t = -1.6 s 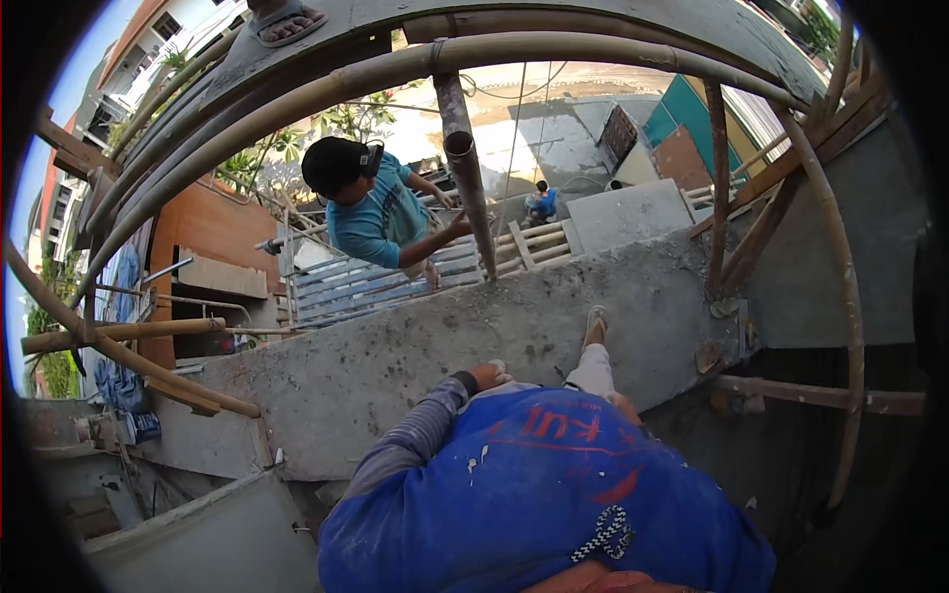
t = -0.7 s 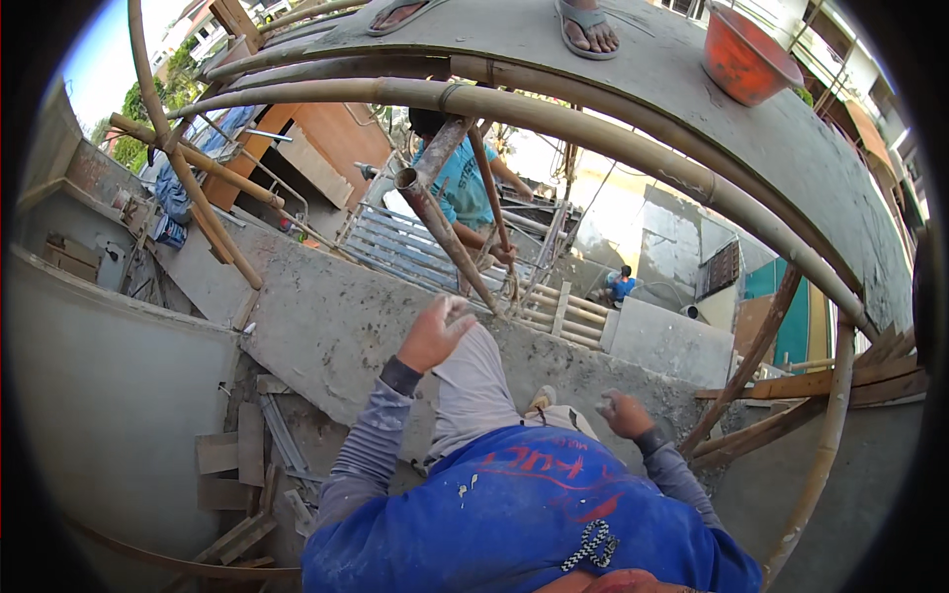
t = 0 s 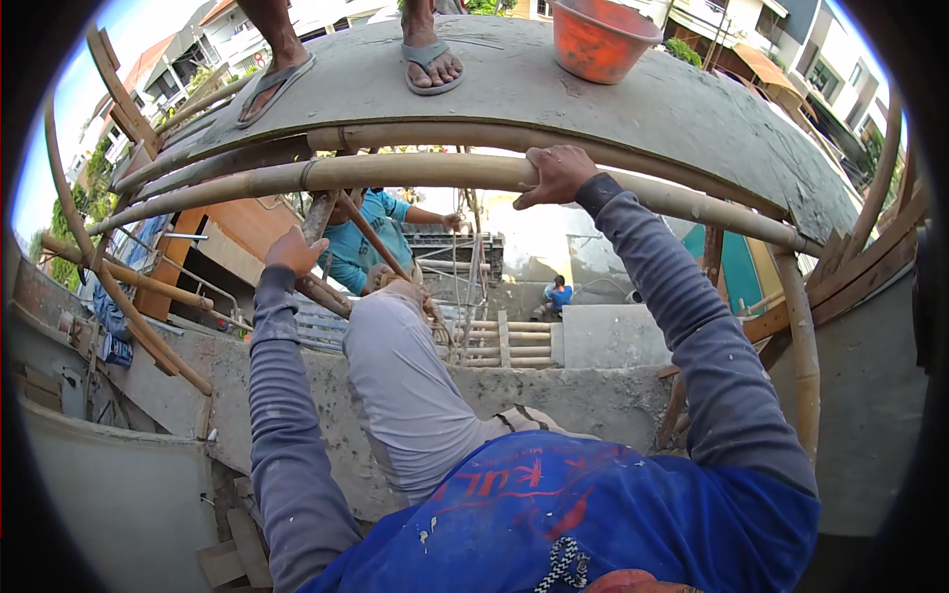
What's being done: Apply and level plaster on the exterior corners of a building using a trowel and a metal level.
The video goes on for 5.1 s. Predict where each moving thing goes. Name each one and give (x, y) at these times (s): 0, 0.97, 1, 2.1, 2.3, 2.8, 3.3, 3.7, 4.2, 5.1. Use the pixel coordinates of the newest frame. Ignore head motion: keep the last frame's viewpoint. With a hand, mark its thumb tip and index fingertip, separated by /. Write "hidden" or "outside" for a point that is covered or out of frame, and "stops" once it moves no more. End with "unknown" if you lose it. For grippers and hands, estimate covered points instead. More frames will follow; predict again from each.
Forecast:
left hand: (326, 243)/(297, 240) (315, 293)/(306, 284) (315, 291)/(307, 286) (305, 281)/(284, 282) (255, 58)/(228, 66) outside (220, 19)/(218, 10) unknown
right hand: (521, 206)/(544, 171) (526, 207)/(545, 194) (526, 208)/(546, 195) (472, 96)/(484, 72) (482, 101)/(493, 85) (476, 118)/(497, 85) (429, 49)/(447, 44) (427, 47)/(441, 27) (429, 44)/(442, 31) (425, 48)/(440, 35)

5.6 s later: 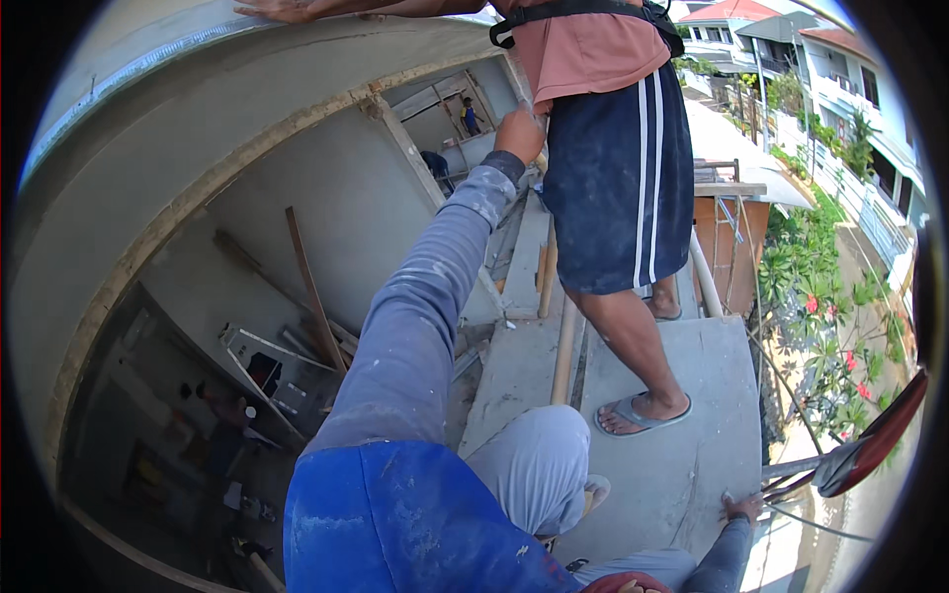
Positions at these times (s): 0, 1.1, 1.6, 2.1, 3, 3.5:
left hand: (544, 112)/(536, 110) outside/(191, 1) outside unknown
right hand: (726, 500)/(766, 491) (638, 376)/(656, 354) (633, 262)/(632, 248) (376, 173)/(391, 186) unknown

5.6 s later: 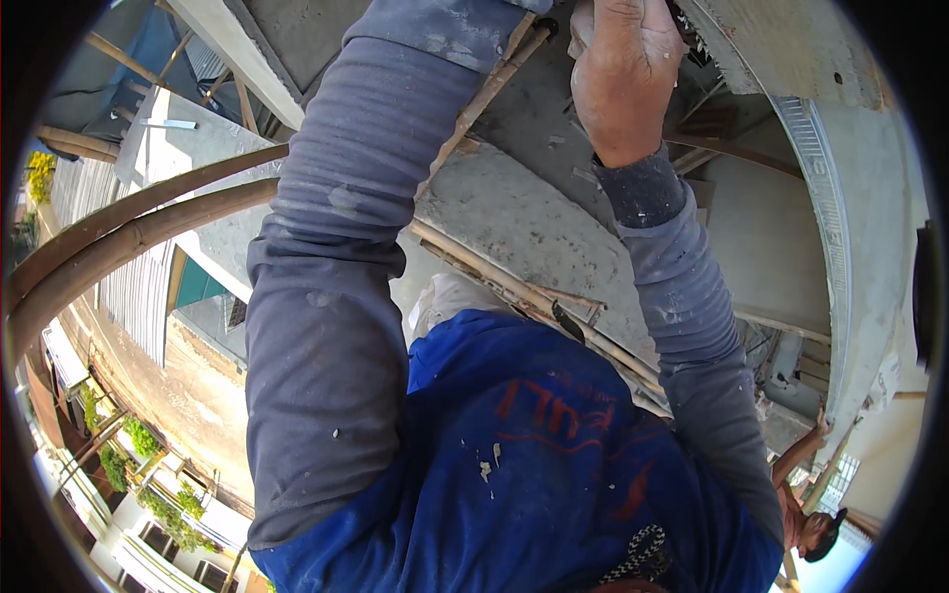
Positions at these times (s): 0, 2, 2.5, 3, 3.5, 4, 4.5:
long silver metal level bar: (826, 215) (826, 215) (826, 215) (826, 215) (826, 215) (873, 233) (865, 217)
cement-stained plywood board: (786, 44) hidden hidden outside outside outside outside
right hand: outside (750, 267)/(746, 259) (610, 328)/(630, 314) (712, 294)/(725, 268) (798, 266)/(824, 269) (810, 246)/(843, 230) (809, 239)/(842, 228)

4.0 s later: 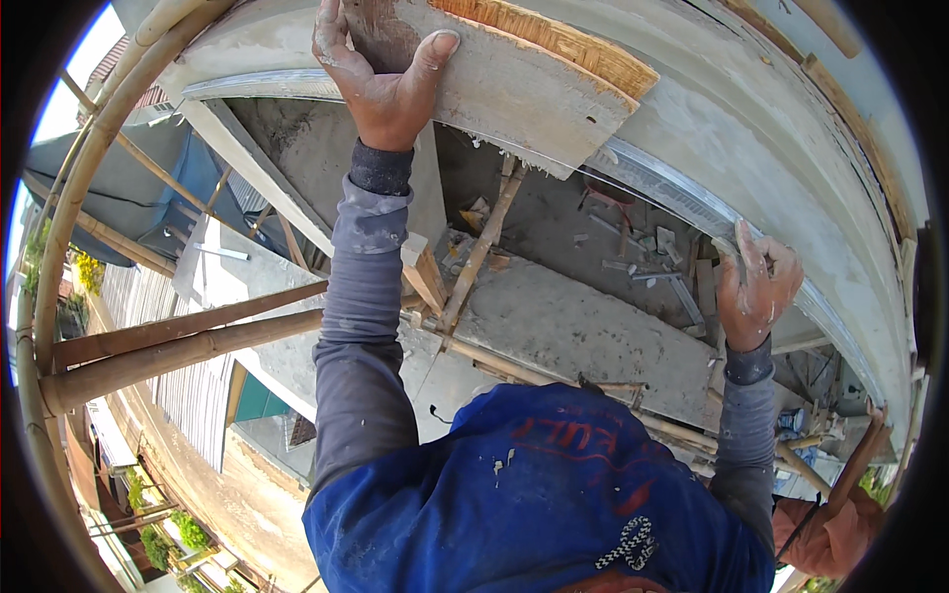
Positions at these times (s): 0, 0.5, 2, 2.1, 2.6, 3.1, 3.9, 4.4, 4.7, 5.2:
long silver metal level bar: (709, 212) (700, 204) (664, 187) (652, 177) (718, 219) (785, 275) (779, 270) (780, 270) (781, 272) (726, 235)
cement-stained plywood board: (504, 82) (309, 169) hidden hidden hidden hidden hidden hidden hidden hidden
left hand: (455, 38)/outside (170, 222)/(168, 178) (436, 124)/(409, 70) (435, 113)/(428, 64) (395, 111)/(416, 73) (388, 100)/(404, 66) (383, 99)/(395, 63) (377, 99)/(391, 66) (389, 103)/(397, 67) (386, 100)/(399, 68)
right hand: (730, 253)/(741, 221) (726, 249)/(742, 219) (727, 248)/(743, 223) (727, 247)/(744, 221) (731, 253)/(743, 223) (728, 243)/(739, 221) (727, 242)/(737, 219) (720, 240)/(729, 220) (720, 242)/(728, 225) (835, 352)/(839, 355)

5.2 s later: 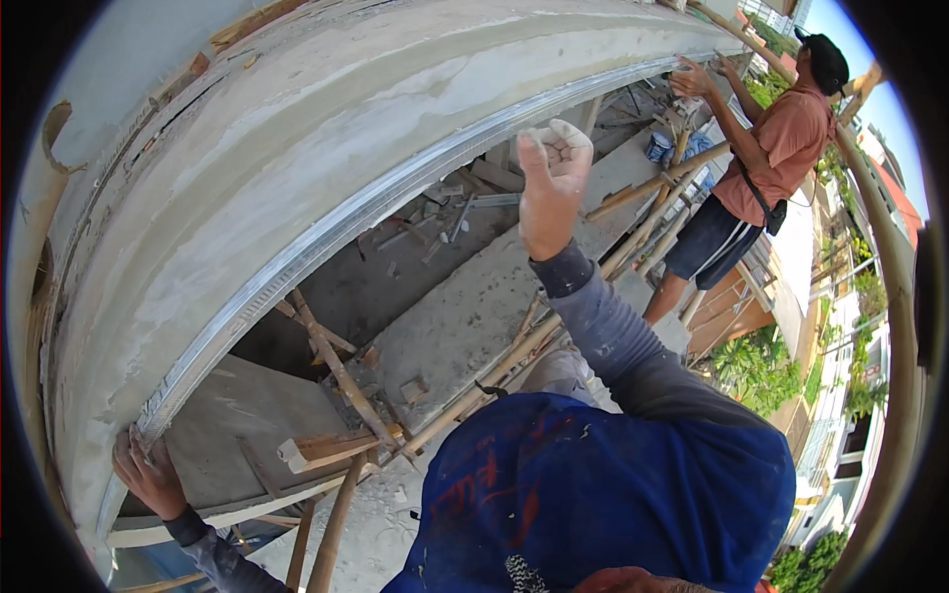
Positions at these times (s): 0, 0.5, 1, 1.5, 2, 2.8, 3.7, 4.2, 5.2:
long silver metal level bar: (378, 197) (369, 204) (448, 150) (464, 142) (483, 133) (322, 224) (223, 315) (222, 321) (393, 197)
left hand: (149, 440)/(127, 426) (156, 432)/(130, 421) (227, 349)/(206, 306) unknown
right hand: (530, 136)/(550, 123) (556, 103)/(555, 112) (560, 115)/(549, 113) (602, 140)/(569, 129) (612, 109)/(585, 94) (497, 127)/(493, 103) (516, 119)/(506, 94) (512, 118)/(506, 95) (492, 153)/(484, 117)

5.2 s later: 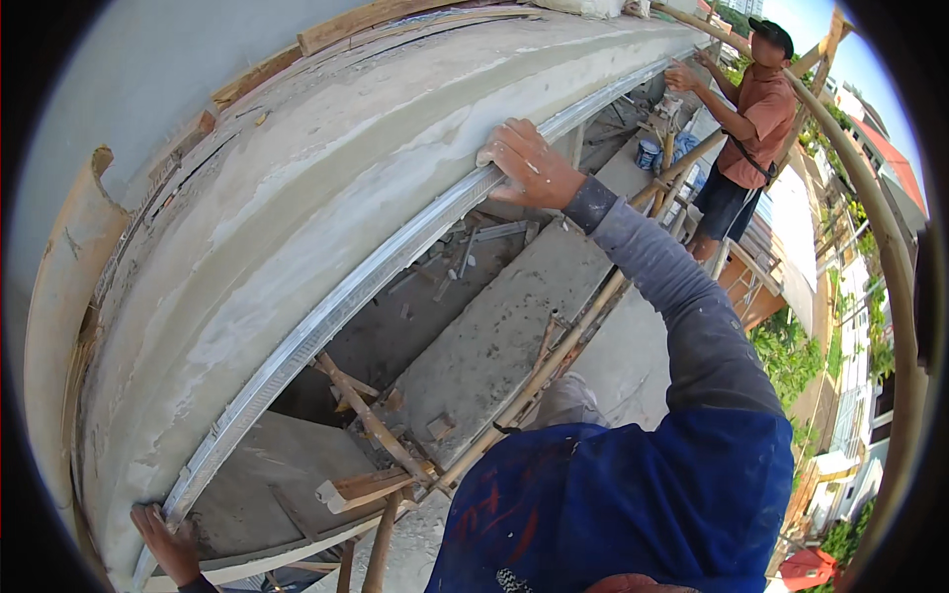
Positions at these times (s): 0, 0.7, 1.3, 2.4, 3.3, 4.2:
long silver metal level bar: (415, 237) (423, 230) (410, 257) (425, 255) (442, 224) (474, 198)
right hand: (498, 187)/(488, 157) (522, 177)/(515, 145) (630, 106)/(631, 98) (627, 91)/(629, 101) (594, 93)/(591, 99) (595, 95)/(590, 102)

